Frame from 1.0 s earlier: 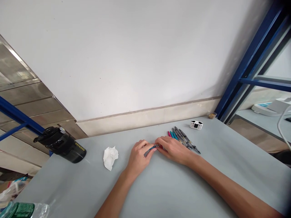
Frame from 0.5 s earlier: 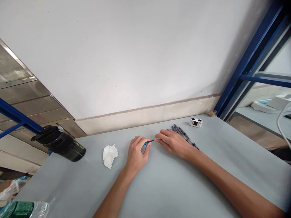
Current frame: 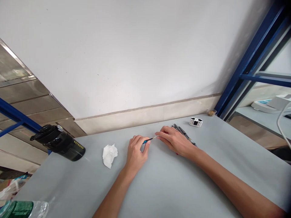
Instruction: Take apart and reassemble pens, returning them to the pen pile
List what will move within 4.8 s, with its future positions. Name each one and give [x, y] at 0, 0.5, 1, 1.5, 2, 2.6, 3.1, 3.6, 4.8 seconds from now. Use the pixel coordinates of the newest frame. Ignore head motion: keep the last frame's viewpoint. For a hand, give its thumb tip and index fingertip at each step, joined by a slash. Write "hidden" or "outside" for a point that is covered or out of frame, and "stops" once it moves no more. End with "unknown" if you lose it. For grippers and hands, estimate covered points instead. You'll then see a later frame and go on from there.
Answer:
blue-grip pen: [152, 139] [152, 142] [152, 142] [152, 142] [153, 142] [153, 141] [154, 139] [176, 126] [185, 132]
right hand: [159, 138]/[156, 136] [158, 141]/[156, 144] [158, 143]/[156, 143] [157, 144]/[156, 145] [158, 142]/[155, 140] [158, 139]/[156, 140] [159, 135]/[160, 139] [180, 112]/[179, 118] [190, 115]/[194, 126]

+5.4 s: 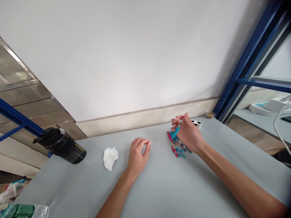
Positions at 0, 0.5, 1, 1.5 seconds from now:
blue-grip pen: [178, 127] [188, 130] [190, 135] hidden
left hand: [148, 144]/[151, 146] [148, 144]/[151, 147] [151, 147]/[154, 147] [155, 150]/[158, 149]
right hand: [185, 112]/[180, 122] [191, 133]/[185, 131] [182, 133]/[178, 129] [174, 127]/[172, 131]

